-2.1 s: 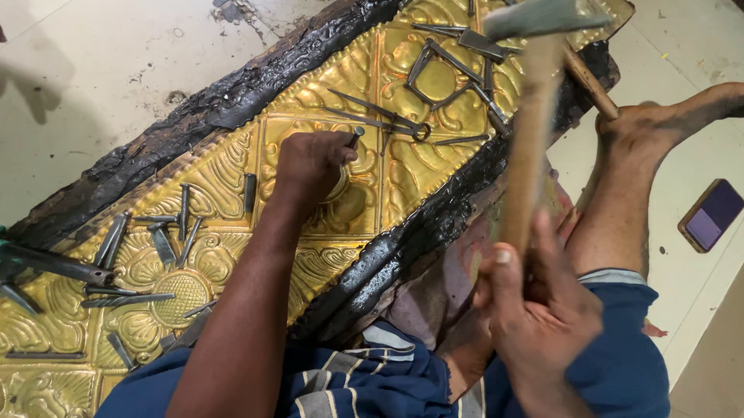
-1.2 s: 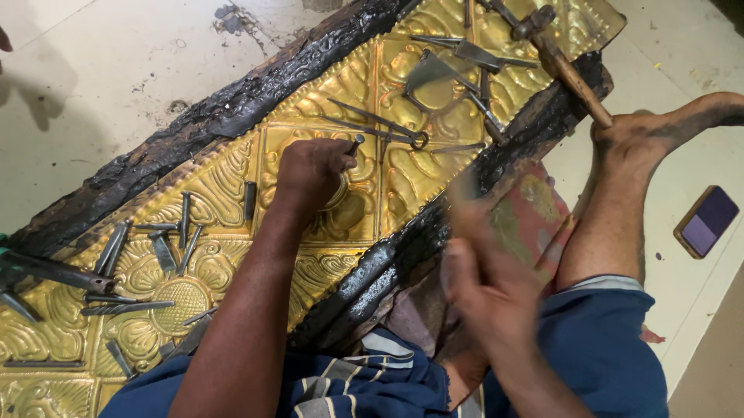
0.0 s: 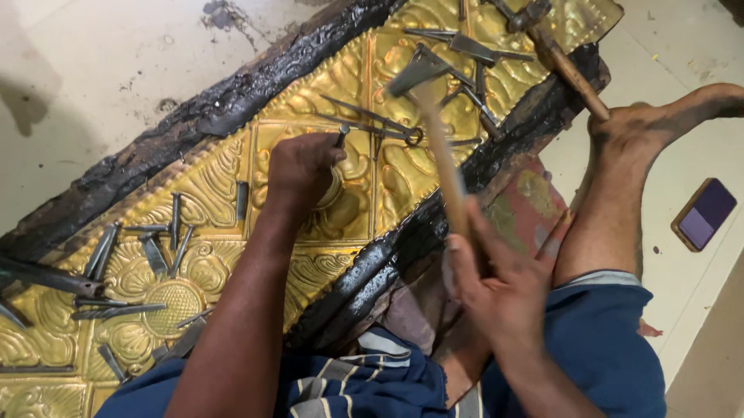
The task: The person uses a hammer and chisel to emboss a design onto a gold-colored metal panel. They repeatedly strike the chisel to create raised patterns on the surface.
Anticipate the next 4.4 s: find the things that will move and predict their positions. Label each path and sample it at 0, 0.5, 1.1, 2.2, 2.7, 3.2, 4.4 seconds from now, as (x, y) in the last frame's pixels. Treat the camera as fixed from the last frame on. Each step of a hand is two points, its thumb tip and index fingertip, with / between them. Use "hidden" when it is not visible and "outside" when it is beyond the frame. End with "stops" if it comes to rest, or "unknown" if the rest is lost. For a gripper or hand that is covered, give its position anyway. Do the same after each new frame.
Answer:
small hammer with blue-marked wooden handle: (449, 176) (444, 178) (489, 159) (432, 188) (426, 224) (409, 250) (396, 216)
slim round steel punch: (341, 137) (339, 137) (340, 140) (313, 124) (261, 201) (292, 210) (296, 202)
left hand: (338, 146)/(333, 153) (338, 147)/(333, 147) (340, 150)/(331, 154) (322, 137)/(312, 131) (287, 196)/(283, 193) (297, 201)/(305, 201) (298, 199)/(308, 198)
right hand: (454, 243)/(473, 204) (454, 243)/(469, 205) (484, 242)/(508, 200) (448, 261)/(462, 223) (434, 282)/(443, 247) (440, 293)/(437, 260) (450, 266)/(430, 236)

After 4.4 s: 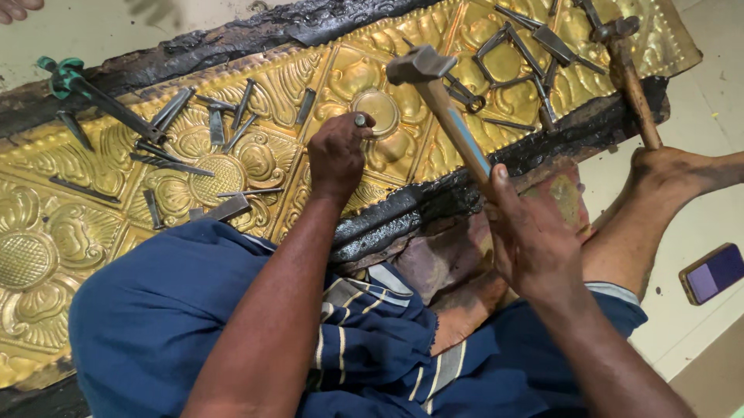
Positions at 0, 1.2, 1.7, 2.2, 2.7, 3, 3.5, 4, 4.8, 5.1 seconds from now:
small hammer with blue-marked wooden handle: (468, 149) (475, 138) (459, 144) (467, 145) (465, 151) (426, 163) (447, 153) (462, 137) (444, 140) (424, 163)
slim round steel punch: (359, 122) (356, 123) (359, 124) (358, 127) (358, 126) (358, 128) (343, 120) (354, 124) (350, 118) (344, 122)
left hand: (363, 119)/(370, 123) (359, 120)/(364, 119) (361, 121)/(366, 125) (362, 122)/(367, 123) (359, 125)/(365, 125) (358, 121)/(360, 123) (348, 118)/(358, 121) (354, 126)/(363, 124) (350, 120)/(358, 119) (350, 118)/(349, 118)
right hand: (493, 215)/(501, 169) (494, 204)/(502, 163) (483, 211)/(490, 176) (494, 215)/(503, 177) (479, 219)/(492, 185) (461, 226)/(453, 180) (464, 220)/(471, 176) (483, 213)/(496, 175) (470, 210)/(470, 166) (457, 224)/(457, 182)

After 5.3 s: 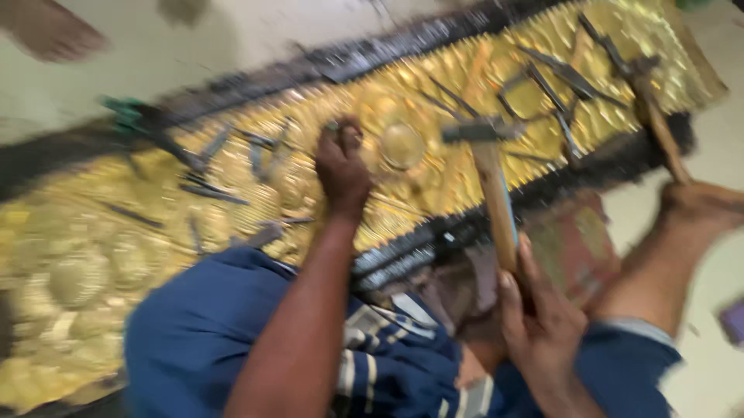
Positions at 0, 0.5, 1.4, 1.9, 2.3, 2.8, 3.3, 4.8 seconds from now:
small hammer with blue-marked wooden handle: (499, 209) (485, 294) (483, 227) (490, 215) (492, 214) (484, 210) (479, 213) (492, 207)
slim round steel punch: (334, 131) (428, 186) (400, 129) (420, 149) (425, 150) (430, 151) (426, 152) (420, 149)
left hand: (348, 125)/(356, 125) (445, 191)/(444, 189) (409, 139)/(404, 132) (420, 156)/(416, 153) (419, 143)/(423, 151) (417, 150)/(427, 154) (420, 151)/(424, 153) (411, 141)/(417, 148)
right hand: (505, 277)/(522, 236) (493, 343)/(495, 320) (484, 269)/(501, 241) (487, 259)/(506, 229) (485, 256)/(507, 226) (488, 257)/(509, 230) (482, 261)/(499, 228) (489, 248)/(510, 218)

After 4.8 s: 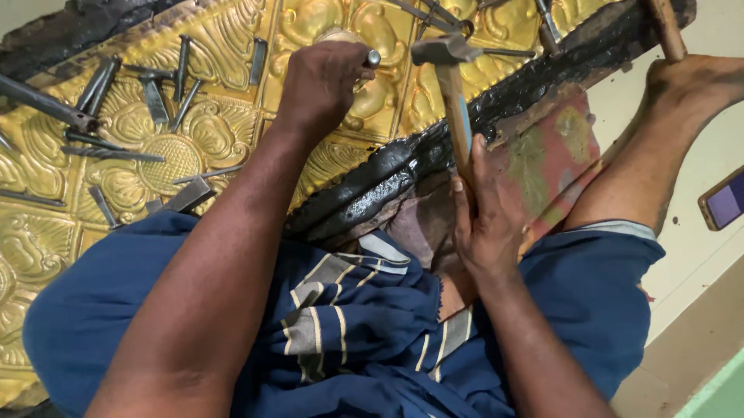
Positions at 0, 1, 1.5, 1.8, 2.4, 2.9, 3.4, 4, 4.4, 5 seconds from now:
small hammer with blue-marked wooden handle: (460, 128) (497, 143) (458, 141) (516, 157) (446, 137) (491, 142) (453, 131) (497, 138) (483, 130) (469, 126)
slim round steel punch: (370, 59) (372, 70) (370, 75) (368, 78) (364, 79) (346, 57) (361, 76) stops
left hand: (356, 48)/(367, 58) (359, 66)/(367, 77) (356, 63)/(367, 75) (353, 72)/(362, 81) (352, 69)/(360, 84) (332, 57)/(340, 52) (349, 74)/(353, 81) (351, 76)/(357, 79) (345, 71)/(355, 81) (344, 78)/(352, 83)
right hand: (459, 178)/(480, 139) (473, 194)/(509, 164) (460, 183)/(469, 147) (480, 192)/(518, 160) (448, 184)/(464, 149) (468, 184)/(505, 145) (453, 181)/(473, 144) (473, 190)/(508, 158) (467, 187)/(496, 155) (459, 175)/(488, 137)

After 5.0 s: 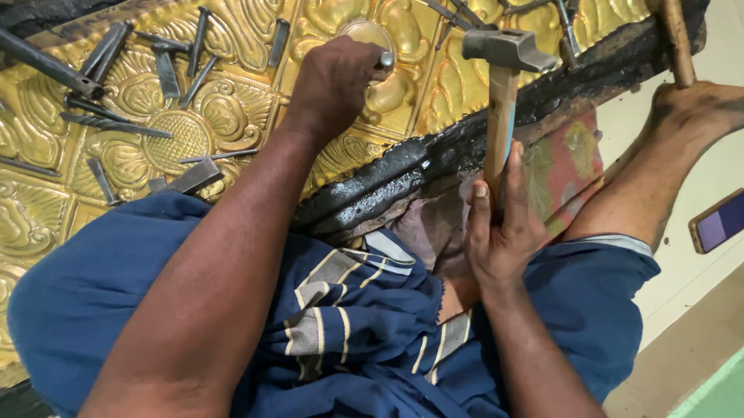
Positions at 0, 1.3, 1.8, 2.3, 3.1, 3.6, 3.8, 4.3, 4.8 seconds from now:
small hammer with blue-marked wooden handle: (500, 134) (449, 126) (500, 123) (504, 125) (486, 125) (449, 118) (491, 123) (479, 129) (483, 124)
slim round steel punch: (382, 60) (375, 66) (373, 61) (373, 63) (371, 64) (365, 57) (371, 66) (368, 62) (364, 64)
left hand: (367, 61)/(374, 68) (364, 59)/(373, 66) (360, 58)/(367, 66) (357, 62)/(366, 67) (359, 61)/(364, 69) (353, 51)/(365, 58) (357, 61)/(366, 68) (355, 57)/(366, 65) (351, 62)/(361, 68)
right hand: (481, 182)/(520, 148) (455, 183)/(473, 140) (486, 179)/(527, 142) (486, 178)/(528, 141) (479, 174)/(507, 139) (457, 168)/(473, 127) (489, 179)/(520, 141) (469, 178)/(495, 145) (474, 175)/(499, 141)

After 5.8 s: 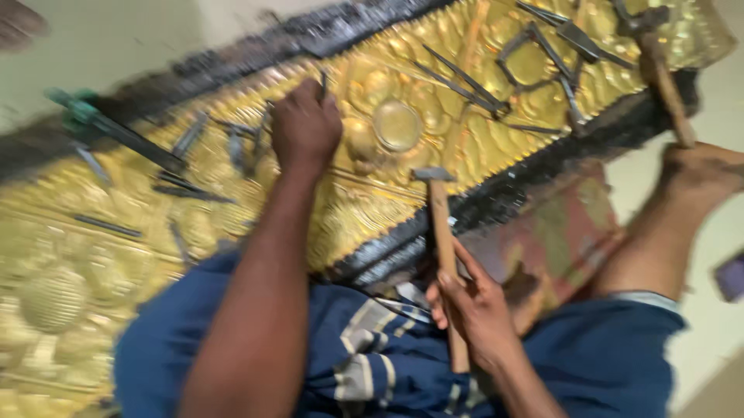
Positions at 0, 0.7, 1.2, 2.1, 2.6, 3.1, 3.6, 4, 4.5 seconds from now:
small hammer with blue-marked wooden handle: (448, 267) (429, 267) (429, 267) (429, 267) (429, 267) (429, 265) (470, 250) (506, 195) (542, 228)
slim round steel punch: (323, 84) hidden hidden (327, 101) stops
wide flat steel chisel: (579, 41) (579, 41) (578, 43) (431, 118) (349, 56) (389, 84) (392, 85) (409, 104) (469, 170)
steel divider compass: (465, 88) (464, 78) (462, 74) (462, 74) (518, 77) (536, 66) stops
left hand: (333, 94)/(320, 95) (377, 121)/(373, 104) (379, 104)/(370, 96) (427, 145)/(451, 114) (359, 75)/(358, 53) (393, 94)/(388, 91) (386, 90)/(387, 70) (402, 104)/(411, 99) (456, 165)/(467, 167)
right hand: (441, 275)/(448, 242) (488, 125)/(499, 103) (584, 71)/(591, 46) (453, 123)/(465, 64) (512, 119)/(518, 102) (416, 279)/(430, 259) (460, 277)/(459, 247) (506, 259)/(521, 227) (534, 281)/(557, 254)

